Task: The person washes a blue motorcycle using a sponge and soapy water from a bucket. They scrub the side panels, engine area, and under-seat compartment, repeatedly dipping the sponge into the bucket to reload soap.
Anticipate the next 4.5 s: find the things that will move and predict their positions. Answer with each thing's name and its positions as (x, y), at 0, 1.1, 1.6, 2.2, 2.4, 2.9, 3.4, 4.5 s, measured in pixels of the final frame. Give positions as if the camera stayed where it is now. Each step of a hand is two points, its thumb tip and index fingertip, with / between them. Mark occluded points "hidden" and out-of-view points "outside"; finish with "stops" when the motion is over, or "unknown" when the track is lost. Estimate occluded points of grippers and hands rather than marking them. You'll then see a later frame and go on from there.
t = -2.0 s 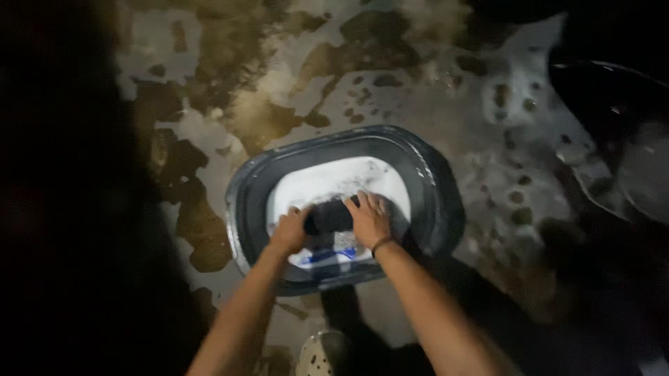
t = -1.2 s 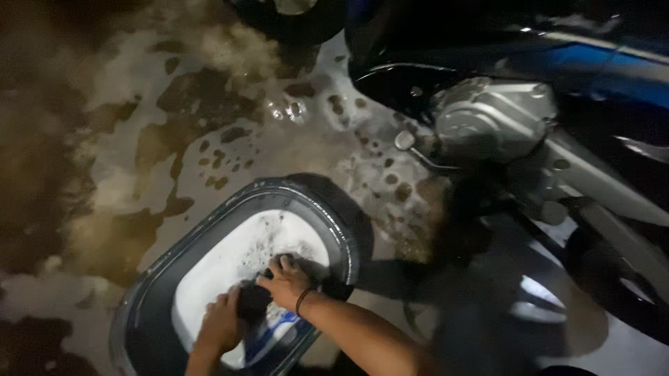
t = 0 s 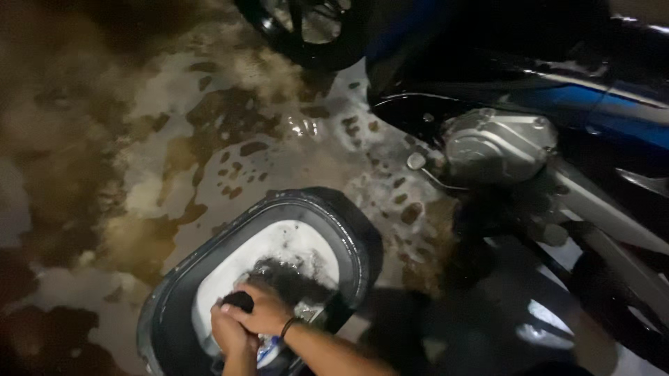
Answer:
black sponge: (238, 303) (398, 218) (315, 275) (285, 302) (280, 312) (276, 317) (278, 304) hidden
left hand: (217, 303)/(232, 295) (383, 202)/(374, 184) (310, 251)/(301, 238) (291, 304)/(282, 289) (283, 306)/(272, 286) (268, 296)/(268, 280) (260, 295)/(258, 287) unknown
right hand: (228, 311)/(238, 293) (396, 239)/(417, 192) (322, 293)/(321, 249) (298, 307)/(291, 289) (295, 320)/(285, 296) (263, 326)/(270, 312) (284, 320)/(273, 287) unknown

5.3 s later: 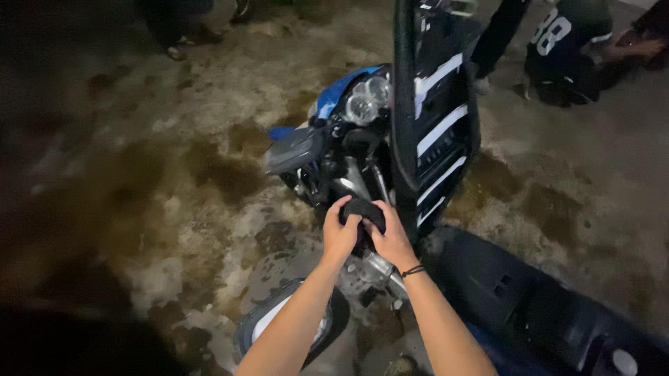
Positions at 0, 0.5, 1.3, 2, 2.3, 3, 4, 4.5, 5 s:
black sponge: (362, 214) (430, 144) (441, 54) (415, 53) (458, 38) (444, 36) (417, 11) outside (419, 38)
left hand: (356, 215)/(348, 198) (431, 146)/(421, 126) (415, 127)/(415, 103) (405, 121)/(407, 105) (404, 121)/(410, 95) (404, 120)/(407, 104) stops
right hand: (368, 223)/(377, 202) (430, 158)/(437, 130) (431, 66)/(453, 40) (408, 61)/(420, 44) (439, 42)/(447, 35) (426, 45)/(433, 31) unknown

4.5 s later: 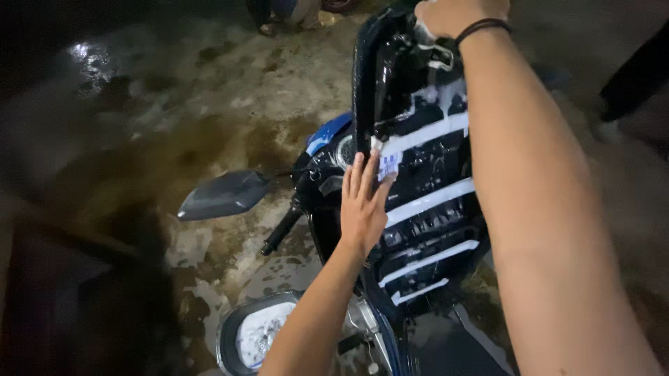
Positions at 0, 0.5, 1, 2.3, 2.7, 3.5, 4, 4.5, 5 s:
black sponge: (429, 13) (435, 74) (441, 135) (390, 186) (393, 198) (483, 143) (435, 150) (407, 189) (335, 222)
left hand: (377, 194)/(394, 172) (377, 192)/(390, 174) (380, 189)/(382, 162) (374, 197)/(379, 163) (372, 186)/(372, 158) (380, 186)/(391, 154) (380, 180)/(388, 153) (377, 182)/(381, 155) (328, 249)/(314, 176)
right hand: (426, 7)/(442, 2) (511, 11)/(526, 10) (420, 145)/(443, 134) (386, 196)/(394, 169) (392, 205)/(387, 187) (469, 157)/(474, 140) (430, 159)/(441, 143) (404, 206)/(403, 183) (340, 228)/(331, 188)

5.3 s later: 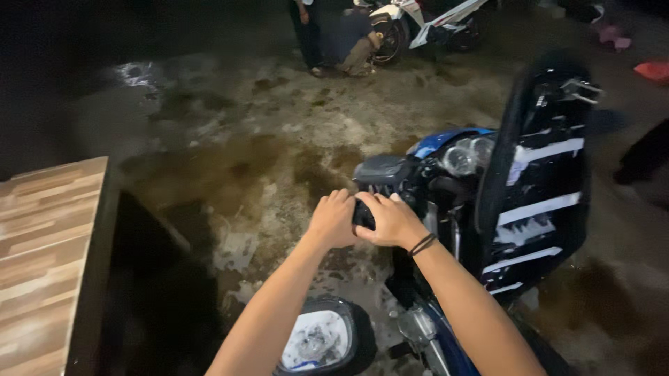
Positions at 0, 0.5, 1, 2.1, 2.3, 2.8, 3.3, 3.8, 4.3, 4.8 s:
black sponge: (363, 213) (321, 244) (328, 297) (325, 324) (324, 322) (323, 322) (317, 305) (315, 306) (313, 289) (314, 277)
left hand: (358, 234)/(355, 200) (299, 260)/(313, 235) (312, 311)/(318, 289) (316, 330)/(318, 318) (316, 335)/(319, 317) (318, 334)/(315, 315) (310, 302)/(311, 301) (309, 303)/(312, 302) (302, 283)/(303, 283) (297, 264)/(298, 264)
right hand: (361, 230)/(362, 196) (340, 262)/(332, 232) (337, 310)/(334, 281) (334, 326)/(328, 315) (334, 329)/(327, 315) (333, 323)/(325, 311) (312, 302)/(315, 296) (316, 299)/(317, 297) (310, 282)/(312, 278) (307, 263)/(308, 258)

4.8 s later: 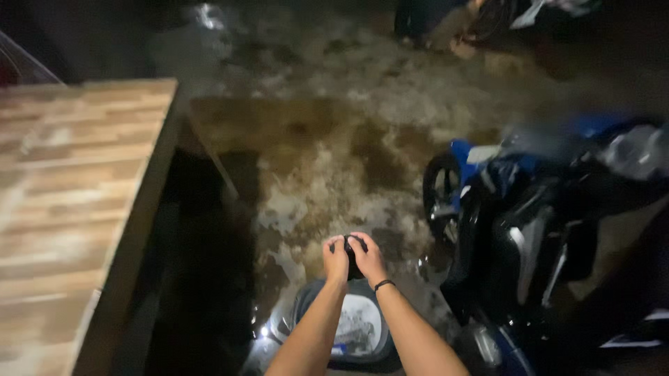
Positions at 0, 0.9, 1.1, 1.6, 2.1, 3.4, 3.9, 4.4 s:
black sponge: (353, 254) (543, 275) (629, 301) outside outside (636, 261) (635, 250) (620, 278)
left hand: (338, 236)/(338, 237) (524, 248)/(522, 242) (612, 268)/(607, 257) (624, 256)/(641, 232) (621, 255)/(621, 229) (624, 238)/(634, 224) (650, 233)/(660, 214) (641, 226)/(644, 218)
right hand: (350, 237)/(351, 232) (521, 283)/(568, 253) (605, 316)/outside outside outside (614, 262)/(641, 254) (618, 253)/(662, 234) (614, 290)/(634, 260)

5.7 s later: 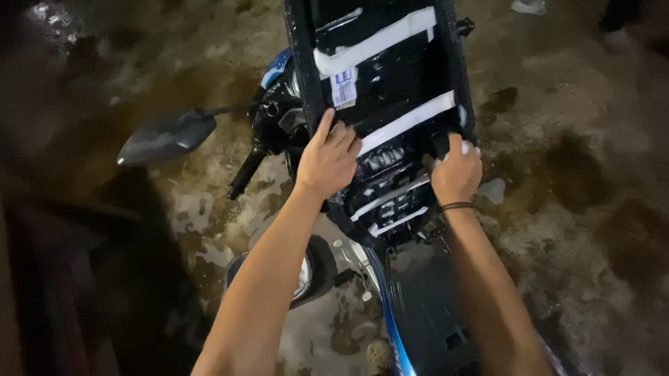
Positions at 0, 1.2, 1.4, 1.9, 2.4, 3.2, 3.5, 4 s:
black sponge: (443, 145) (413, 155) (429, 127) (468, 160) (355, 214) (362, 205) (455, 176) (377, 202)
right hand: (441, 152)/(447, 132) (412, 166)/(417, 145) (433, 140)/(436, 113) (447, 166)/(471, 147) (355, 204)/(370, 191) (356, 210)/(370, 192) (437, 172)/(456, 166) (374, 209)/(389, 194)

